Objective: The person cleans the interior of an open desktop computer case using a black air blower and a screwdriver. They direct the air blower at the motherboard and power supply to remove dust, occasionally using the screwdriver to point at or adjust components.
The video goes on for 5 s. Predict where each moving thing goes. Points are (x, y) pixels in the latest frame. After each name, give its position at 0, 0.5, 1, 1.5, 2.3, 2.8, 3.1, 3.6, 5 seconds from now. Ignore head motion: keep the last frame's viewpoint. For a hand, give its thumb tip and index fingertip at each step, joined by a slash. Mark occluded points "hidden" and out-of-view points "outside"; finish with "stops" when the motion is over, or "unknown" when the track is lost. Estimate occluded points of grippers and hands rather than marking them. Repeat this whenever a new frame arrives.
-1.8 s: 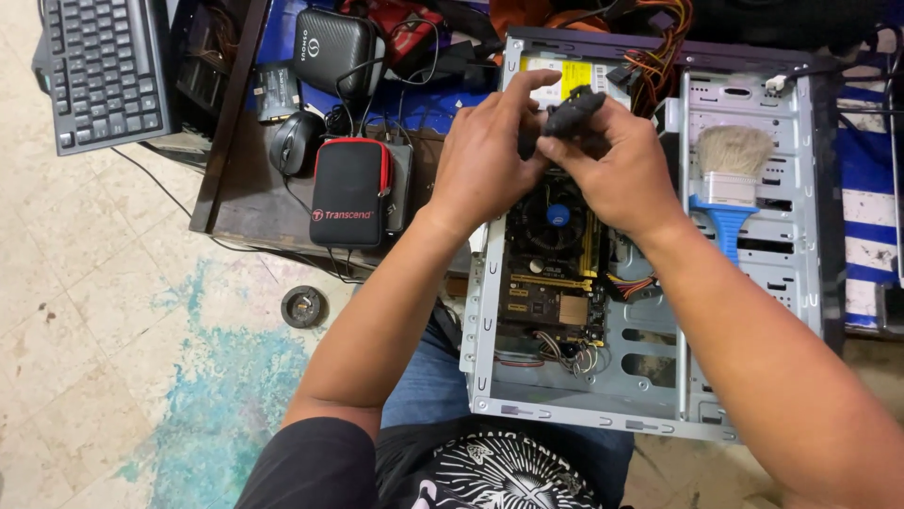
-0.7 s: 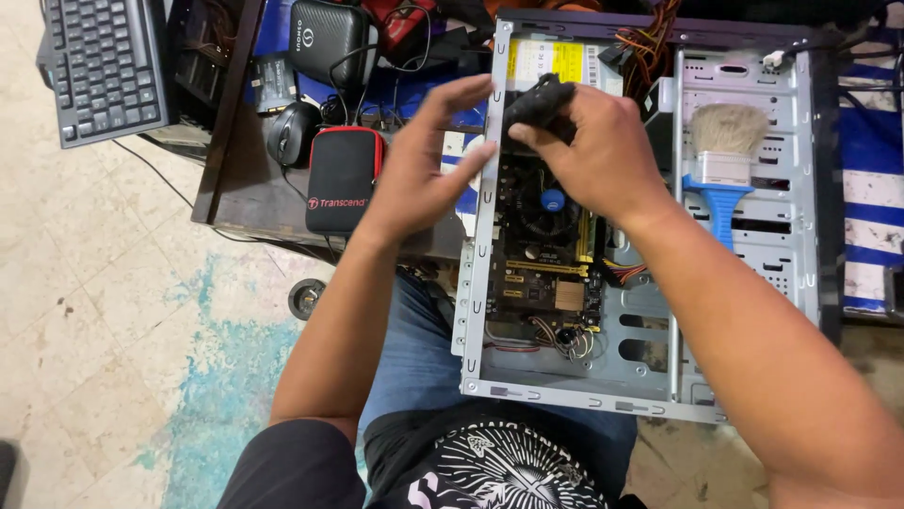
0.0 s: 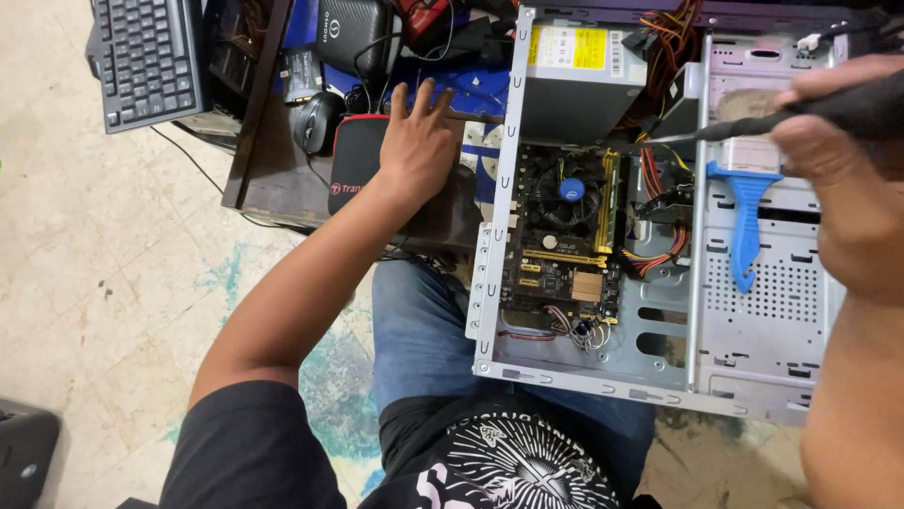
black-handled screwdriver: (798, 119) (830, 110) (850, 113) (875, 106) (740, 137) (741, 146) (737, 157) (732, 177) (702, 199)
left hand: (448, 149)/(442, 145) (446, 145)/(443, 145) (457, 122)/(444, 121) (530, 99)/(547, 112) (581, 92)/(611, 85) (578, 98)/(609, 85) (574, 98)/(605, 89) (580, 102)/(610, 95) (609, 142)/(642, 149)
right hand: (790, 112)/(795, 85) (838, 101)/(850, 71) (810, 107)/(829, 93) (903, 130)/(903, 77) (747, 165)/(737, 109) (766, 162)/(748, 121) (754, 175)/(731, 131) (764, 202)/(723, 158) (674, 150)/(621, 118)

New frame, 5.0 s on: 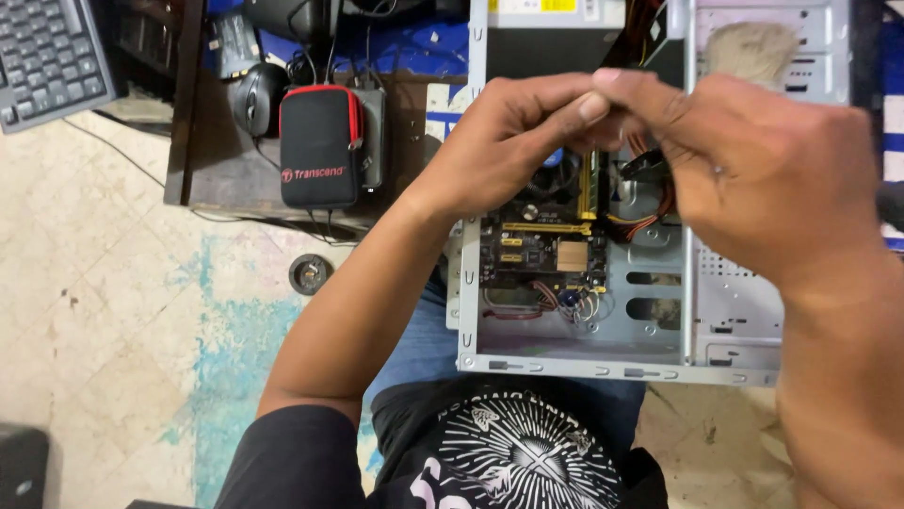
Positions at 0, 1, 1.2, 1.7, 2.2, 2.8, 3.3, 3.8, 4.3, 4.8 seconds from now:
black-handled screwdriver: (706, 163) (641, 158) (646, 158) (641, 169) (622, 153) (570, 149) (516, 156) (526, 171) (537, 194) (526, 182)
left hand: (600, 105)/(637, 109) (644, 176)/(668, 106) (648, 183)/(669, 115) (631, 232)/(678, 132) (589, 197)/(608, 134) (547, 187)/(538, 168) (503, 194)/(495, 201) (517, 210)/(528, 206) (523, 226)/(533, 188) (507, 213)/(500, 221)
right hand: (672, 106)/(610, 73) (498, 216)/(479, 191) (492, 219)/(474, 198) (489, 229)/(476, 215) (491, 240)/(486, 236) (567, 274)/(510, 281) (524, 210)/(531, 163) (511, 203)/(496, 197) (506, 229)/(476, 176) (499, 220)/(488, 196)

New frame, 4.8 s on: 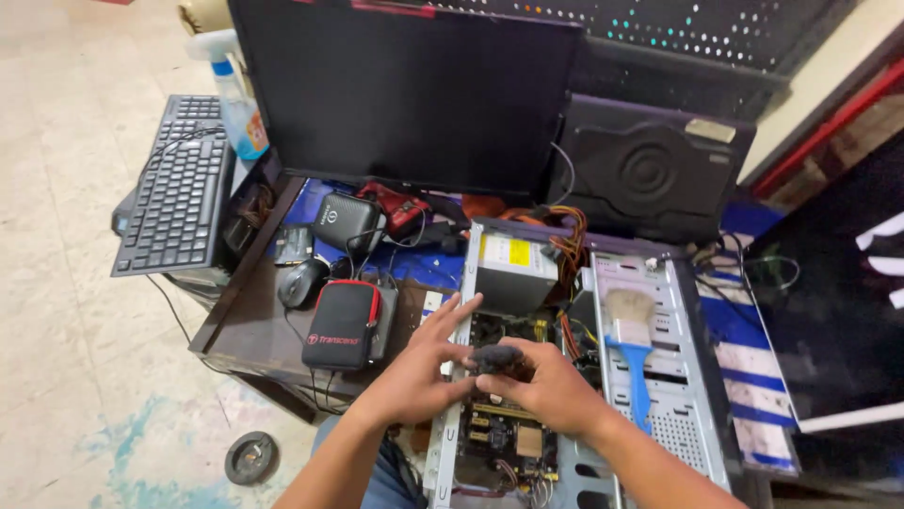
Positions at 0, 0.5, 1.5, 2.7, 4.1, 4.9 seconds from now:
left hand: (480, 380)/(474, 386) (482, 390)/(468, 394) (493, 375)/(471, 369) (488, 386)/(467, 379) (482, 390)/(486, 357) (482, 396)/(484, 358)
right hand: (475, 382)/(467, 366) (474, 396)/(475, 383) (467, 377)/(507, 369) (477, 381)/(477, 378) (474, 382)/(476, 379) (472, 388)/(472, 369)

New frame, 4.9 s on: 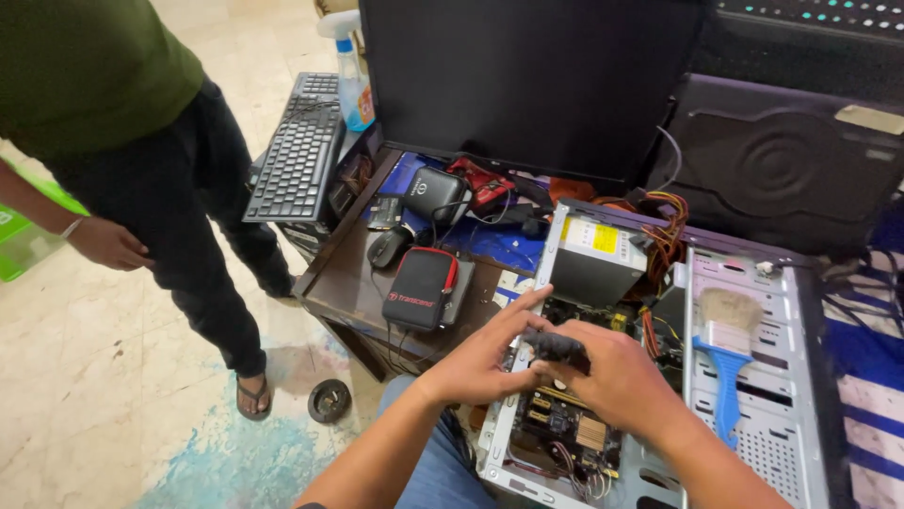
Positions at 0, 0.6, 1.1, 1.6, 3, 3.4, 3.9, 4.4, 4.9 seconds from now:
black-handled screwdriver: (552, 348) (554, 354) (702, 318) (773, 261) (828, 248) (810, 248) (839, 249) (800, 269) (797, 282)
left hand: (547, 373)/(554, 337) (550, 375)/(557, 337) (480, 276)/(480, 268) (479, 280)/(480, 289) (752, 191)/(775, 184) (732, 220)/(750, 224) (724, 207)/(738, 199) (730, 211)/(741, 208) (723, 206)/(733, 204)
right hand: (538, 365)/(540, 348) (541, 375)/(535, 339) (707, 312)/(708, 314) (787, 316)/(777, 281) (802, 249)/(783, 246) (826, 284)/(803, 248) (817, 278)/(801, 316) (797, 284)/(792, 254) (795, 293)/(785, 253)

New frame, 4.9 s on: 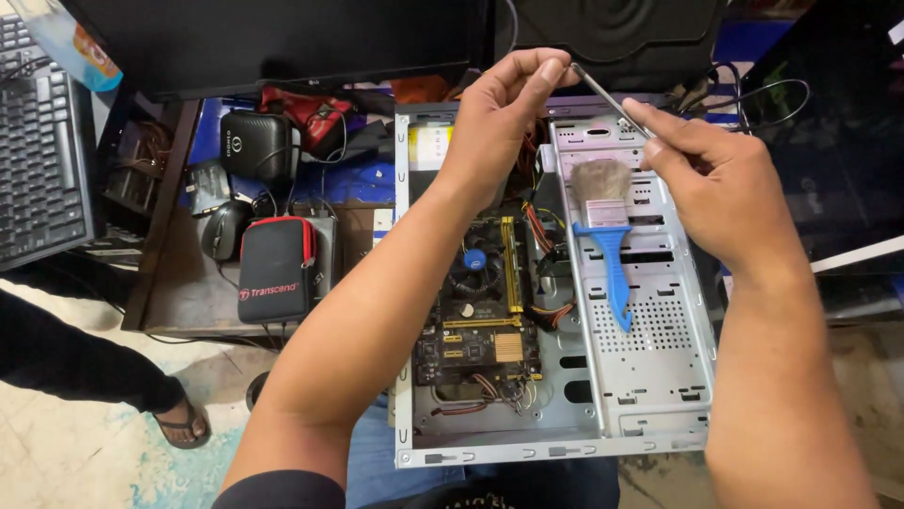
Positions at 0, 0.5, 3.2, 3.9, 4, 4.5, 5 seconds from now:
black-handled screwdriver: (650, 137) (638, 141) (644, 306) (620, 280) (605, 284) (612, 270) (594, 284)
left hand: (555, 68)/(568, 60) (552, 69)/(569, 63) (602, 179)/(627, 183) (606, 240)/(599, 257) (605, 245)/(595, 264) (600, 297)/(590, 271) (570, 299)/(592, 296)
right hand: (650, 151)/(633, 105) (637, 155)/(623, 111) (558, 334)/(568, 354) (532, 322)/(541, 321) (537, 320)/(540, 317) (546, 331)/(538, 306) (527, 354)/(533, 361)

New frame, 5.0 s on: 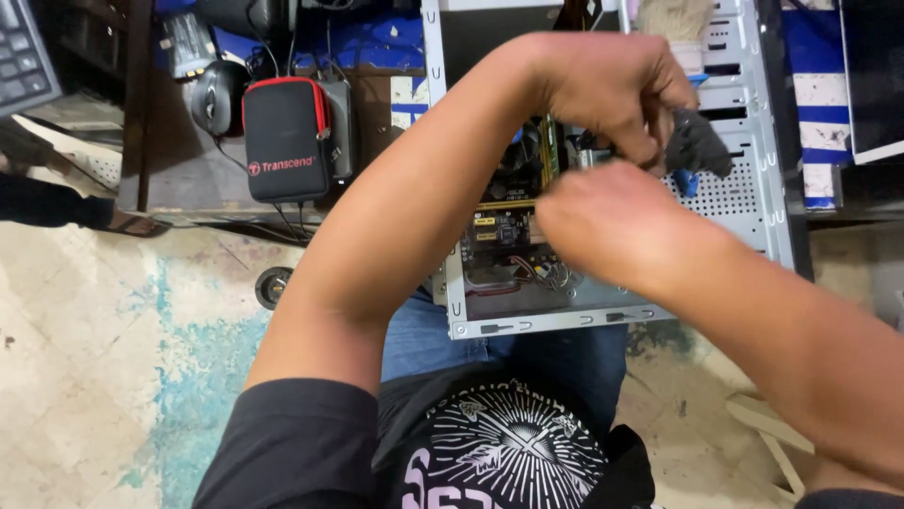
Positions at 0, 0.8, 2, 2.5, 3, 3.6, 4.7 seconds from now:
black-handled screwdriver: (675, 147) (671, 140) (644, 135) (636, 135) (637, 127) (638, 132) (626, 153)
left hand: (642, 166)/(671, 161) (626, 183)/(614, 161) (603, 173)/(608, 173) (598, 176)/(589, 159) (602, 177)/(615, 168) (600, 176)/(607, 170) (590, 193)/(597, 176)
right hand: (580, 230)/(583, 239) (627, 186)/(699, 121) (619, 172)/(615, 163) (609, 174)/(628, 164) (621, 157)/(610, 145) (598, 170)/(630, 141) (606, 189)/(621, 167)

